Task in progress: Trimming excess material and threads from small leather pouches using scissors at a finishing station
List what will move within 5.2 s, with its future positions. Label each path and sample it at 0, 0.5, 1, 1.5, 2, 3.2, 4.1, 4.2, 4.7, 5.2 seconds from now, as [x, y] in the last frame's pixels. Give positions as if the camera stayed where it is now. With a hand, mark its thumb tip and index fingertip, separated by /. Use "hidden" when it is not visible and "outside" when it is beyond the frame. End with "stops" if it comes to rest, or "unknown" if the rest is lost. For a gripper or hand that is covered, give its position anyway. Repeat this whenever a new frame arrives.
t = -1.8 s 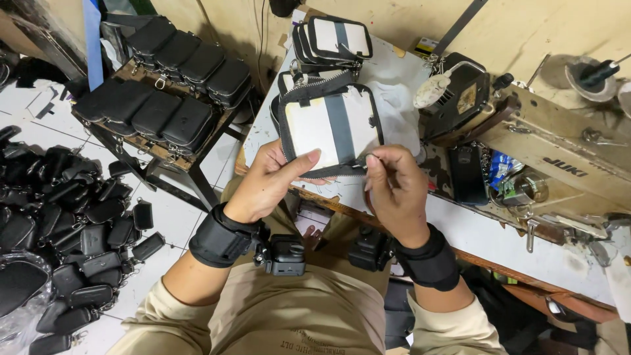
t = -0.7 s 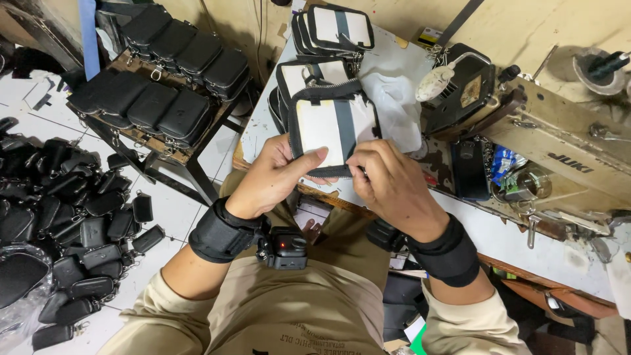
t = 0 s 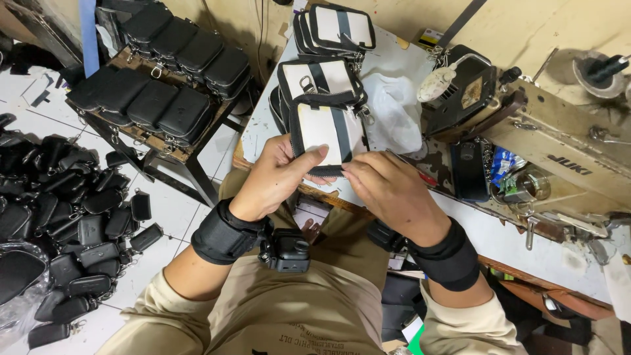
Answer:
white pouch with grey stripe and black zipper trim: [328, 134] [323, 133] [318, 133] [317, 133] [317, 131] [314, 134] [310, 128] [314, 130] [319, 121] [327, 125]
left hand: [333, 147]/[339, 148] [330, 144]/[335, 148] [326, 145]/[331, 148] [326, 144]/[330, 148] [323, 146]/[327, 151] [317, 146]/[323, 147] [303, 141]/[310, 136] [305, 144]/[311, 139] [302, 151]/[310, 137] [309, 153]/[317, 143]
right hand: [346, 175]/[344, 170] [352, 167]/[352, 161] [343, 167]/[345, 170] [346, 164]/[345, 164] [349, 163]/[346, 158] [333, 165]/[335, 155] [349, 168]/[345, 149] [347, 165]/[338, 149] [359, 157]/[351, 143] [355, 163]/[345, 160]

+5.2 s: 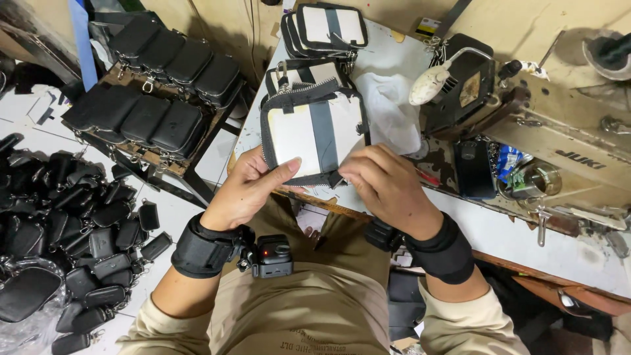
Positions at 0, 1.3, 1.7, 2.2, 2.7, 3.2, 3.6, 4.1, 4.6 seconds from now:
left hand: [299, 164]/[308, 152] [290, 163]/[306, 149] [295, 166]/[312, 155] [295, 166]/[310, 152] [298, 169]/[319, 158] [289, 164]/[305, 152] [295, 166]/[311, 153] stops
right hand: [347, 172]/[337, 169] [361, 168]/[356, 156] [353, 175]/[341, 171] [350, 172]/[341, 171] [352, 168]/[344, 172] [363, 167]/[363, 150] [354, 177]/[348, 163] [344, 178]/[338, 174] [352, 172]/[350, 166]

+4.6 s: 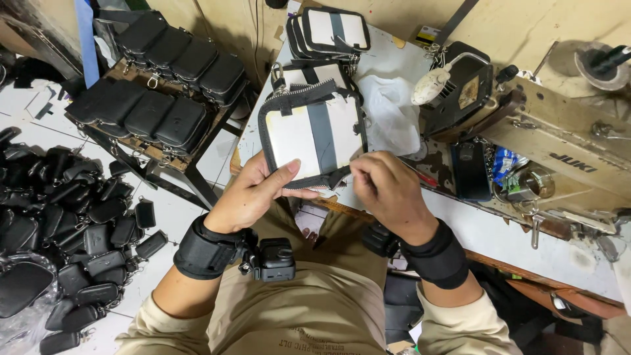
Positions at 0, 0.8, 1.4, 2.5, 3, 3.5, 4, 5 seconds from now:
white pouch with grey stripe and black zipper trim: [313, 136] [310, 136] [302, 131] [283, 117] [289, 122] [299, 137] [310, 143] [315, 157]
scissors with reddish-brown handles: hidden hidden [377, 179] [384, 221] [371, 207] [374, 209] stops
left hand: [298, 164]/[314, 149] [301, 166]/[316, 155] [290, 157]/[303, 145] [283, 146]/[288, 128] [296, 157]/[276, 183] [299, 157]/[305, 153] [306, 163]/[317, 152] [309, 174]/[318, 166]
right hand: [353, 170]/[351, 164] [346, 173]/[345, 173] [382, 191]/[388, 175] [387, 241]/[381, 211] [374, 229]/[374, 197] [377, 230]/[368, 196] [377, 227]/[371, 195] [387, 230]/[377, 204]

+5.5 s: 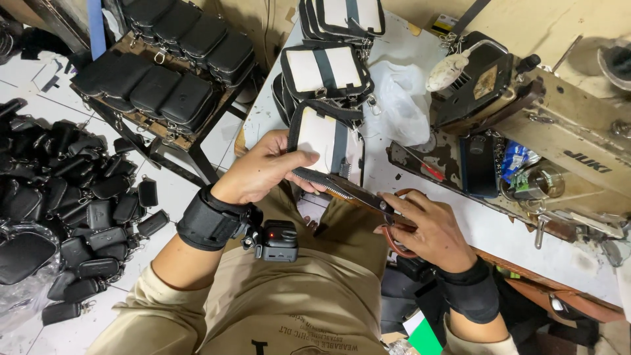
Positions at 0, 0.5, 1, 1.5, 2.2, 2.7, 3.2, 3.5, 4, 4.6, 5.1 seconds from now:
white pouch with grey stripe and black zipper trim: [326, 144] [326, 144] [327, 143] [329, 130] [328, 120] [353, 148] [335, 135] [338, 132] [337, 172] [336, 180] [334, 181]
scissors with reddish-brown handles: [381, 206] [382, 204] [384, 205] [416, 175] [391, 175] stops
left hand: [322, 161]/[330, 156] [322, 159]/[328, 155] [324, 155]/[332, 151] [304, 141]/[315, 136] [302, 137]/[317, 133] [297, 134]/[323, 150] [345, 162]/[333, 132] [342, 155]/[338, 140] [329, 154]/[338, 142] [329, 147]/[339, 137] [329, 148]/[339, 137]
right hand: [384, 224]/[379, 196] [386, 225]/[381, 194] [386, 223]/[379, 195] [398, 196]/[413, 174] [386, 192]/[392, 171] [391, 163]/[390, 161] [359, 153]/[362, 150] [324, 175]/[343, 151] [360, 146]/[356, 144] [369, 145]/[367, 149] [351, 159]/[349, 148]

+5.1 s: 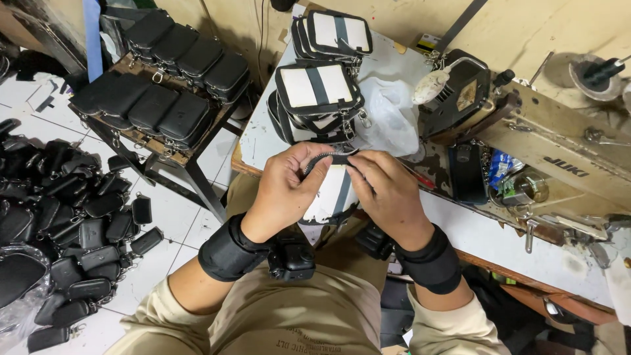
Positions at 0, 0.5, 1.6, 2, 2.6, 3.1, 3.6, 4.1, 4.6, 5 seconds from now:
white pouch with grey stripe and black zipper trim: [331, 189] [326, 196] [321, 199] [321, 200] [322, 200] [323, 200] [328, 201] [328, 200] [319, 192] [317, 188]
left hand: [326, 158]/[335, 148] [326, 159]/[335, 148] [326, 160]/[335, 153] [324, 161]/[334, 152] [326, 161]/[332, 153] [324, 161]/[332, 152] [324, 163]/[332, 154] [322, 162]/[331, 154] [300, 151]/[305, 143] [289, 148]/[294, 141]
right hand: [346, 168]/[345, 158] [347, 165]/[347, 167] [349, 170]/[348, 165] [347, 173]/[344, 165] [343, 174]/[341, 165] [348, 173]/[346, 167] [353, 170]/[351, 164] [361, 165]/[359, 163] [389, 177]/[395, 169] [396, 217]/[394, 195]

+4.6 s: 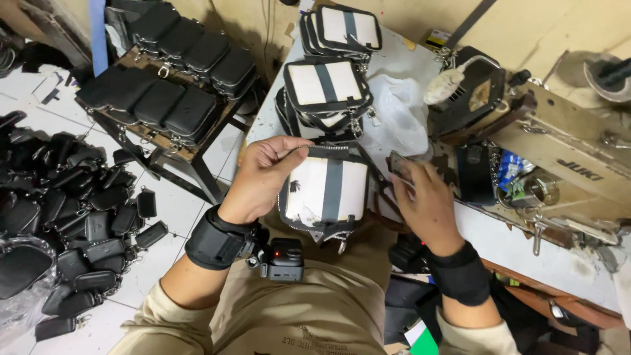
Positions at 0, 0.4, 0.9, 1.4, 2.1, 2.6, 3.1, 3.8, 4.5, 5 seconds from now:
white pouch with grey stripe and black zipper trim: [324, 190] [321, 186] [323, 181] [331, 187] [332, 193] [329, 195] [328, 192] [329, 192] [328, 192] [328, 204]
scissors with reddish-brown handles: [379, 178] [383, 185] [387, 226] [381, 222] [382, 218] [381, 225] [381, 224] [378, 223] [401, 186] [351, 170]
left hand: [305, 149]/[310, 140] [293, 145]/[298, 138] [300, 150]/[308, 140] [307, 157]/[317, 145] [309, 163]/[319, 152] [312, 157]/[320, 144] [311, 161]/[319, 149] [308, 166]/[318, 153] [314, 161]/[321, 148] [334, 169]/[341, 161]
right hand: [395, 175]/[401, 167] [401, 215]/[398, 193] [391, 241]/[371, 228] [393, 245]/[365, 226] [394, 243]/[362, 220] [395, 248]/[362, 228] [395, 245]/[362, 227] [393, 244]/[361, 227] [380, 203]/[397, 181] [356, 187]/[360, 167]

